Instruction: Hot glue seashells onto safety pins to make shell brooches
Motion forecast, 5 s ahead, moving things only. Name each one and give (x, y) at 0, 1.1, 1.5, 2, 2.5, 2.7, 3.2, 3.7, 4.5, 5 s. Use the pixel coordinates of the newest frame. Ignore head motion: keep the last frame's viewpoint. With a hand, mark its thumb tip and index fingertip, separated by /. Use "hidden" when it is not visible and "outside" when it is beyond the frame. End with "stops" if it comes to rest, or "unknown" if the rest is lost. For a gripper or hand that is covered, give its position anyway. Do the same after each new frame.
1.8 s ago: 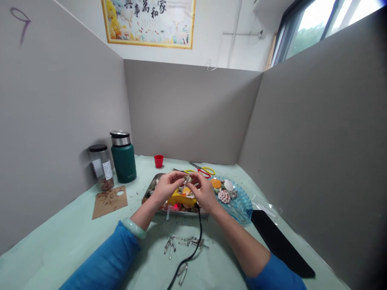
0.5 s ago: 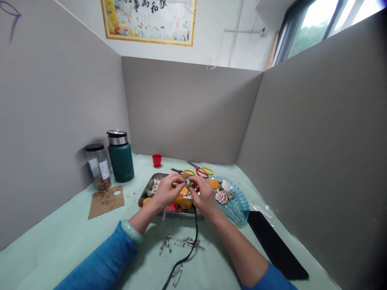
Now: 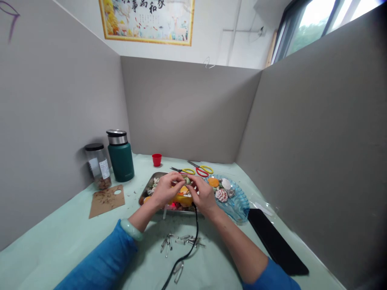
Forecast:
left hand: (185, 182)/(184, 186) (184, 183)/(183, 183) (184, 182)/(185, 184) (184, 183)/(185, 185) (183, 180)/(182, 180) (182, 179)/(180, 175) (183, 183)/(183, 178) (185, 180)/(185, 183) (186, 185)/(188, 179) (186, 188)/(185, 182)

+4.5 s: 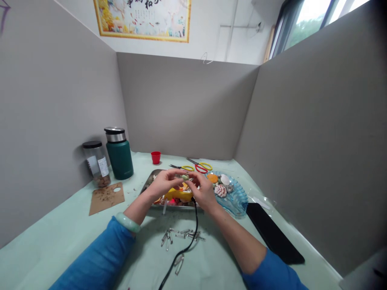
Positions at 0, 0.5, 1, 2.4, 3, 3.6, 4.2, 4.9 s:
small green shell brooch: (185, 177) (184, 177) (185, 176) hidden hidden (215, 188) stops
left hand: (185, 180)/(187, 175) (185, 183)/(184, 177) (185, 181)/(184, 176) (179, 173)/(179, 173) (174, 167)/(174, 174) stops

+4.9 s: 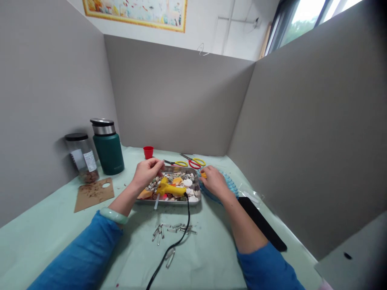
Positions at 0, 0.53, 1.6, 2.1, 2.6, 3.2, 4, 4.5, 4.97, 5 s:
yellow hot glue gun: (171, 189) (170, 185) (204, 161) (200, 162) (199, 163) (203, 163) (202, 163) (199, 164) (196, 165) (195, 165)
right hand: (198, 178)/(198, 175) (177, 189)/(174, 184) (195, 169)/(194, 164) (192, 172)/(191, 167) (190, 173)/(190, 168) (192, 172)/(193, 168) (191, 172)/(192, 168) (189, 173)/(190, 170) (186, 175)/(187, 170) (186, 175)/(187, 171)

